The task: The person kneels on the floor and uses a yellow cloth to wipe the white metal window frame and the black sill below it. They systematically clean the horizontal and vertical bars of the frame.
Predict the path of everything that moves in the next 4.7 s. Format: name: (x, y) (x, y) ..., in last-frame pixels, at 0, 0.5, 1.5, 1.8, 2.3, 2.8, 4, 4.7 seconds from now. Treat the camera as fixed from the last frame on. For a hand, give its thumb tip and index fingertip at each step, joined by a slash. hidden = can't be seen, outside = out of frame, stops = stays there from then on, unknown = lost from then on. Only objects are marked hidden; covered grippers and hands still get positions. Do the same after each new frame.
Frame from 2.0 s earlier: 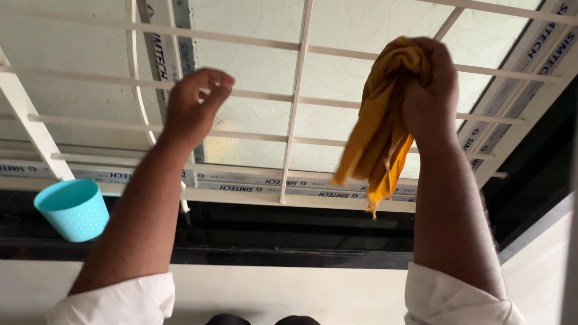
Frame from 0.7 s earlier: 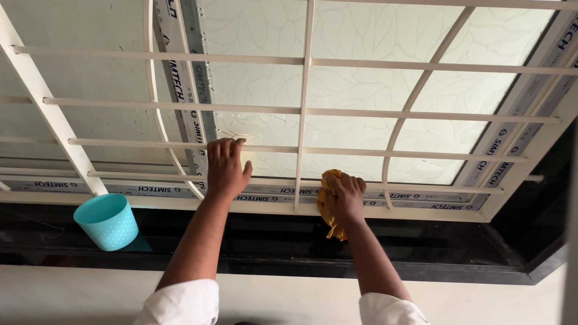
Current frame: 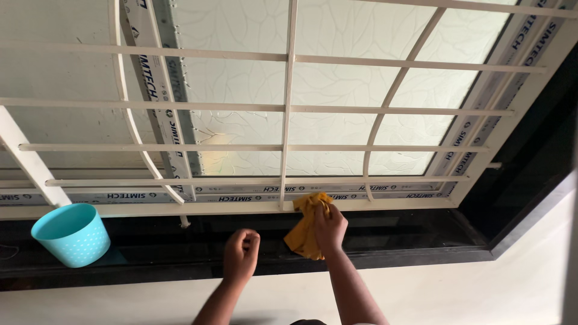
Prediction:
yellow cloth: (308, 226) (291, 216) (318, 191) (317, 186) (311, 189) stops
left hand: (257, 235)/(255, 235) (242, 193)/(239, 195) (240, 200)/(232, 185) (239, 197)/(232, 183) (240, 197)/(233, 183) (229, 187)/(224, 175) (231, 190)/(209, 158) (231, 188)/(209, 158)
right hand: (319, 204)/(322, 206) (288, 202)/(289, 205) (316, 171)/(330, 158) (308, 168)/(321, 150) (306, 170)/(312, 151) (315, 166)/(334, 150) (315, 171)/(331, 152) (309, 172)/(321, 151)

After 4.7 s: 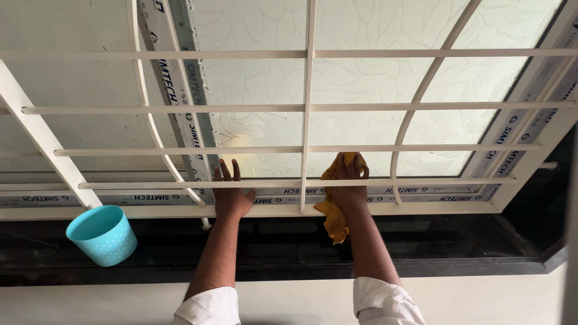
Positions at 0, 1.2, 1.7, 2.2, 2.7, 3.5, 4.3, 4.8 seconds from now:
right hand: (333, 175)/(346, 152) (328, 184)/(334, 167) (339, 174)/(360, 155) (335, 173)/(362, 153) (336, 175)/(359, 157) (340, 171)/(350, 152) stops

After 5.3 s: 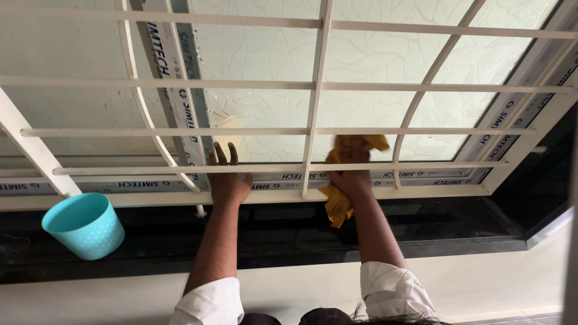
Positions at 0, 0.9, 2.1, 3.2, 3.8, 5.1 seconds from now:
yellow cloth: (345, 177) (338, 192) (337, 193) (342, 184) (343, 182) (338, 203)
right hand: (329, 165)/(337, 154) (334, 164)/(343, 161) (335, 167)/(340, 161) (345, 163)/(355, 144) (340, 163)/(352, 143) (340, 170)/(351, 141)

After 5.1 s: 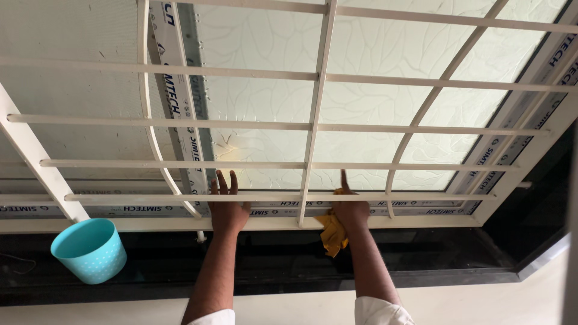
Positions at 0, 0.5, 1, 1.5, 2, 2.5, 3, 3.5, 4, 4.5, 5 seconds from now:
yellow cloth: (335, 226) (339, 217) stops
right hand: (338, 194)/(348, 167) (350, 188)/(361, 177) (341, 180)/(346, 166) (342, 183)/(347, 167) (346, 182)/(347, 168) (353, 178)/(356, 164) (350, 175)/(352, 168) (345, 177)/(351, 171) (343, 183)/(343, 164) (343, 183)/(342, 164) (352, 175)/(352, 170)

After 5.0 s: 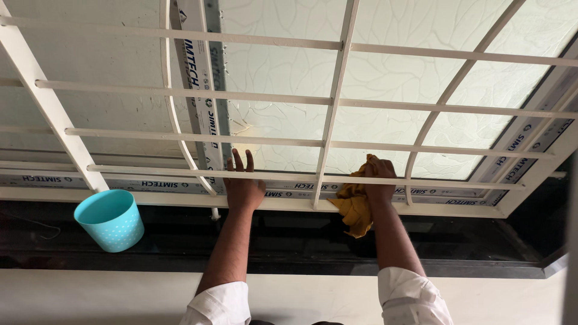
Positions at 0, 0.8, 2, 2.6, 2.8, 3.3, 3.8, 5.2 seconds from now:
yellow cloth: (356, 201) (353, 199) (351, 202) (352, 207) (350, 206) (343, 208) (344, 207) (344, 212)
right hand: (370, 163)/(371, 158) (365, 168)/(376, 154) (357, 174)/(360, 154) (365, 175)/(377, 176) (364, 177)/(371, 179) (344, 179)/(350, 181) (355, 176)/(360, 179) (341, 190)/(342, 184)

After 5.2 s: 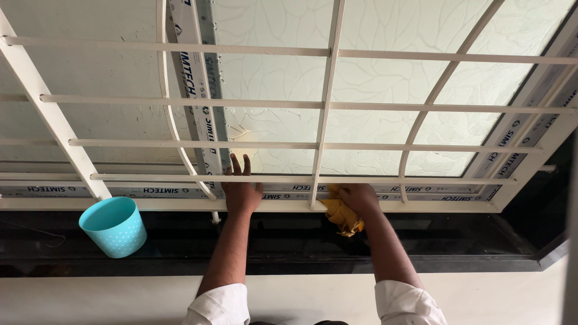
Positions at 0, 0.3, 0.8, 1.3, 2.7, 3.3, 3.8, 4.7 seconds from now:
yellow cloth: (342, 213) (335, 209) (340, 208) (392, 206) (271, 215) (285, 207) (283, 211) (238, 208)
left hand: (259, 183)/(245, 155) (259, 184)/(245, 156) (260, 184)/(245, 156) (261, 183)/(245, 155) (298, 215)/(296, 202) (309, 214)/(306, 196) (306, 211)/(307, 197) (247, 215)/(250, 200)
right hand: (339, 191)/(340, 185) (336, 204)/(331, 196) (344, 216)/(338, 208) (396, 211)/(388, 207) (356, 197)/(357, 199) stops

